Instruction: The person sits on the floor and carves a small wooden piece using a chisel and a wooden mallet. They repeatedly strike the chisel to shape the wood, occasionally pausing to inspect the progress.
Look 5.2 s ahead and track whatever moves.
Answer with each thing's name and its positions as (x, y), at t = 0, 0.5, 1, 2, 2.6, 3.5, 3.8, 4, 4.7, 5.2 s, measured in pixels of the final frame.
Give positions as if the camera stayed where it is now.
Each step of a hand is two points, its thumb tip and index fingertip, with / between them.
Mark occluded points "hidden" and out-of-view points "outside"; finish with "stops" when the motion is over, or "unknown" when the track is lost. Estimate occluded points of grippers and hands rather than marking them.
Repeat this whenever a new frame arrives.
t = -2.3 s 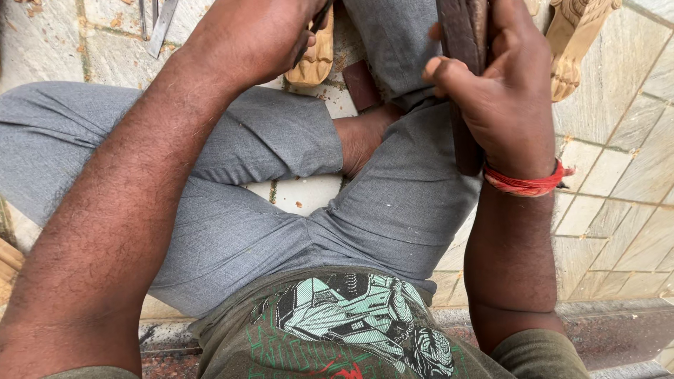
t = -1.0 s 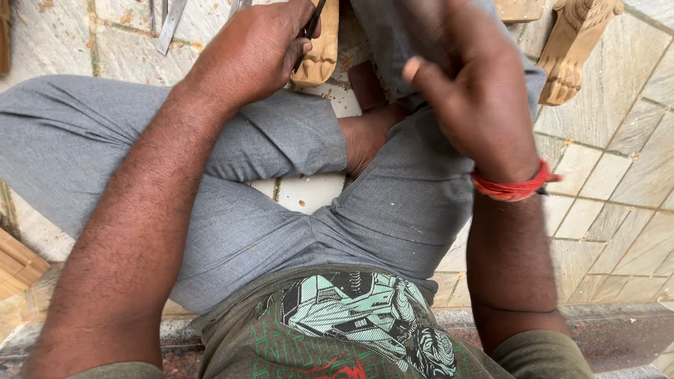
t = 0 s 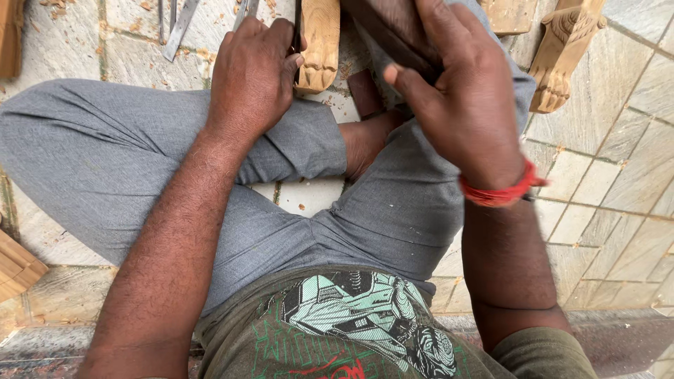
dark wooden mallet stick: (395, 32) (373, 39) (585, 114) (458, 202) (473, 189) (456, 203) hidden hidden hidden hidden
small carved wooden paw leg: (318, 42) (318, 42) (318, 42) (325, 49) (285, 10) (309, 75) stops
thin black chisel: (297, 29) (285, 48) (244, 111) hidden hidden (207, 34) stops
narrow steel gouge: hidden outside outside outside outside outside outside outside outside (184, 21)
left hand: (303, 56)/(292, 43) (297, 83)/(287, 71) (271, 95)/(263, 89) (283, 26)/(343, 17) (304, 17)/outside (247, 32)/(243, 35) (178, 4)/outside outside outside (209, 2)/(190, 6)
right hand: (392, 76)/outside (405, 101)/(405, 13) (540, 153)/(577, 121) (443, 210)/(464, 203) (456, 207)/(477, 202) (447, 204)/(463, 193) (446, 207)/(457, 200) (452, 207)/(456, 207) (445, 205)/(459, 206) (441, 206)/(458, 202)

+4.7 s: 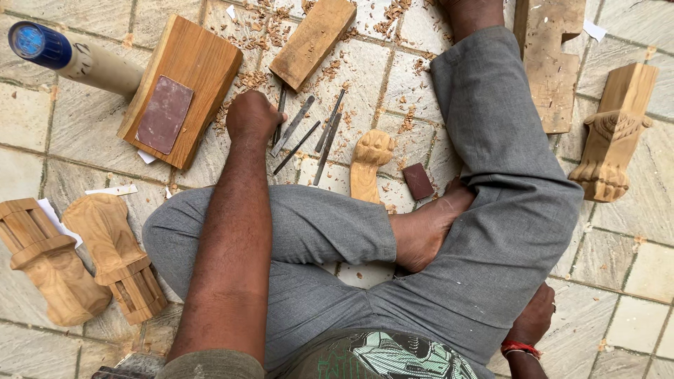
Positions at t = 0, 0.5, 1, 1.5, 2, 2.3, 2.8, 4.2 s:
dark wooden mallet stick: hidden hidden hidden hidden hidden hidden (550, 283) (426, 201)
narrow steel gouge: (280, 111) (282, 139) hidden hidden hidden hidden (345, 106) hidden
steel chisel with flared tip: (330, 121) (330, 121) (330, 121) (330, 121) (332, 103) (318, 92) hidden (311, 93)
dark flat steel chisel: (327, 148) (327, 148) (327, 148) (327, 148) (327, 148) (318, 104) hidden (309, 109)
left hand: (276, 113)/(263, 113) (299, 126)/(287, 130) (315, 146)/(309, 140) (329, 136)/(328, 125) (320, 122)/(315, 117) (335, 136)/(321, 135) (353, 124)/(353, 110) (357, 163)/(378, 166)
right hand: (514, 284)/(532, 286) (512, 285)/(531, 282) (508, 286)/(526, 284) (502, 287)/(525, 284) (502, 287)/(526, 284) (509, 285)/(530, 281) (541, 280)/(530, 282) (445, 210)/(438, 176)

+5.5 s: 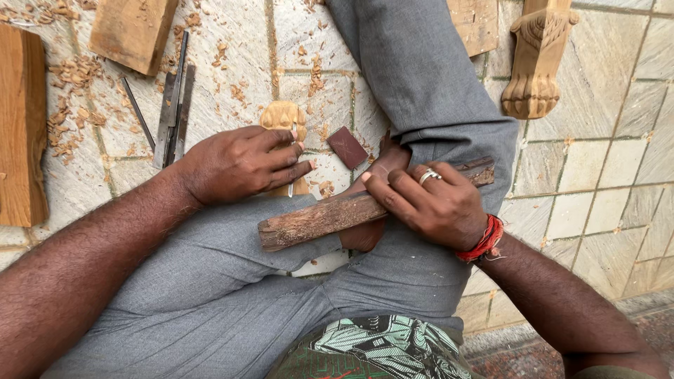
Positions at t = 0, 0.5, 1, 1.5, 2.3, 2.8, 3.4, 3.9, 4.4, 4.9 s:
dark wooden mallet stick: (374, 203) (372, 198) (379, 194) (387, 185) (383, 177) (379, 175) (384, 178) (385, 175) (391, 168) (387, 163)
left hand: (279, 162)/(308, 156) (281, 162)/(309, 154) (284, 161)/(310, 154) (285, 150)/(313, 144) (284, 162)/(308, 154) (286, 159)/(309, 151) (286, 153)/(307, 145) (289, 153)/(310, 146) (286, 154)/(308, 142) (282, 148)/(303, 138)
right hand: (392, 192)/(367, 172) (387, 186)/(369, 162) (393, 174)/(371, 154) (393, 171)/(377, 145) (393, 172)/(374, 147) (394, 164)/(370, 143) (394, 160)/(373, 138) (393, 153)/(373, 134) (402, 144)/(376, 131) (400, 144)/(376, 129)

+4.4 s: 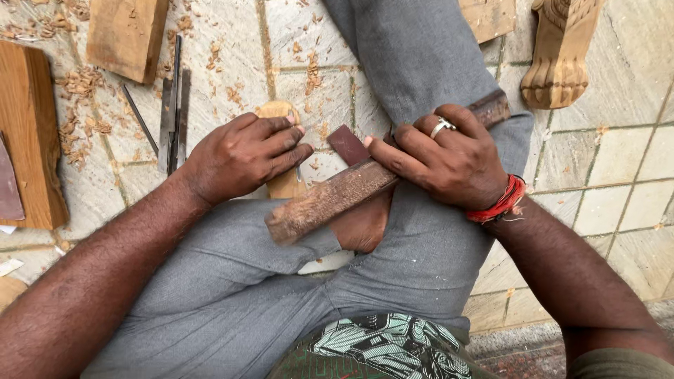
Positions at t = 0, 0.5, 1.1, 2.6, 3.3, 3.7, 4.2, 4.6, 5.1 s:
dark wooden mallet stick: (386, 168) (383, 163) (375, 183) (381, 145) (375, 250) (364, 247) (341, 228) (338, 238) (331, 257)
narrow steel gouge: hidden hidden (285, 170) (153, 203) (153, 203) hidden hidden hidden hidden
steel chisel with flared tip: (175, 84) (175, 84) (175, 84) (185, 63) (255, 144) (265, 175) (275, 169) (273, 171) (271, 172)
left hand: (283, 157)/(304, 144) (279, 150)/(299, 140) (279, 162)/(301, 151) (195, 137)/(174, 128) (269, 152)/(266, 142) (273, 166)/(278, 158) (273, 167)/(283, 160) (272, 169)/(275, 167) (275, 161)/(279, 166)
right hand: (398, 143)/(369, 131) (396, 143)/(369, 129) (383, 160)/(361, 149) (384, 136)/(383, 110) (388, 224)/(386, 204) (381, 220)/(372, 199) (364, 210)/(346, 184) (362, 217)/(344, 193) (354, 229)/(338, 206)

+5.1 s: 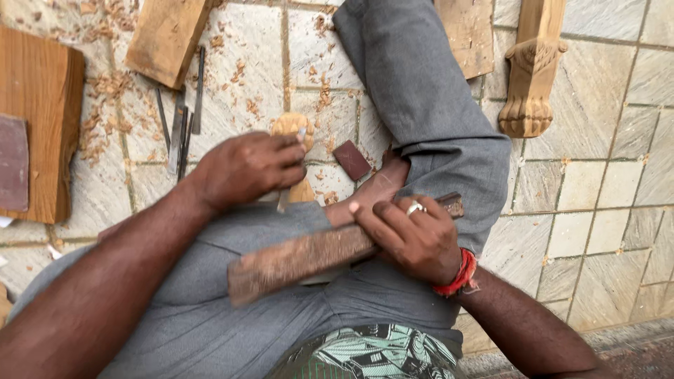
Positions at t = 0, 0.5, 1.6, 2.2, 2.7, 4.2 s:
dark wooden mallet stick: (348, 247) (345, 232) (355, 211) (349, 223) (352, 208) (368, 195)
steel chisel with flared tip: (292, 171) (295, 162) (297, 154) (302, 158) (303, 146) (219, 83)
left hand: (295, 161)/(299, 166) (289, 165)/(292, 167) (292, 155)/(300, 158) (290, 155)/(295, 157) (290, 144)/(301, 148) (221, 113)/(215, 87)
right hand: (369, 224)/(358, 200) (366, 223)/(361, 190) (373, 210)/(367, 180) (372, 209)/(366, 177) (378, 190)/(362, 168) (380, 198)/(371, 158)

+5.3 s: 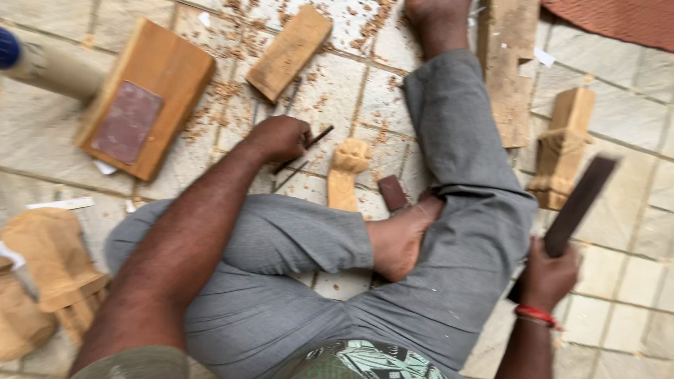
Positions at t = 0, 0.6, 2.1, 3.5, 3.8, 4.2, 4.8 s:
dark wooden mallet stick: (566, 226) hidden (380, 230) (385, 216) (381, 232) (391, 238) (392, 233)
steel chisel with flared tip: (307, 145) (342, 123) (352, 177) (354, 168) (351, 169) (359, 176) (357, 180)
left hand: (301, 157)/(310, 145) (345, 132)/(341, 120) (346, 172)/(361, 170) (346, 170)/(364, 168) (353, 168)/(372, 168) (353, 178)/(368, 170) (352, 180)/(368, 172)
right hand: (536, 236)/(549, 243) (506, 270)/(503, 263) (411, 221)/(406, 196) (403, 221)/(412, 192) (405, 219)/(409, 198) (419, 215)/(415, 197) (414, 222)/(414, 198)

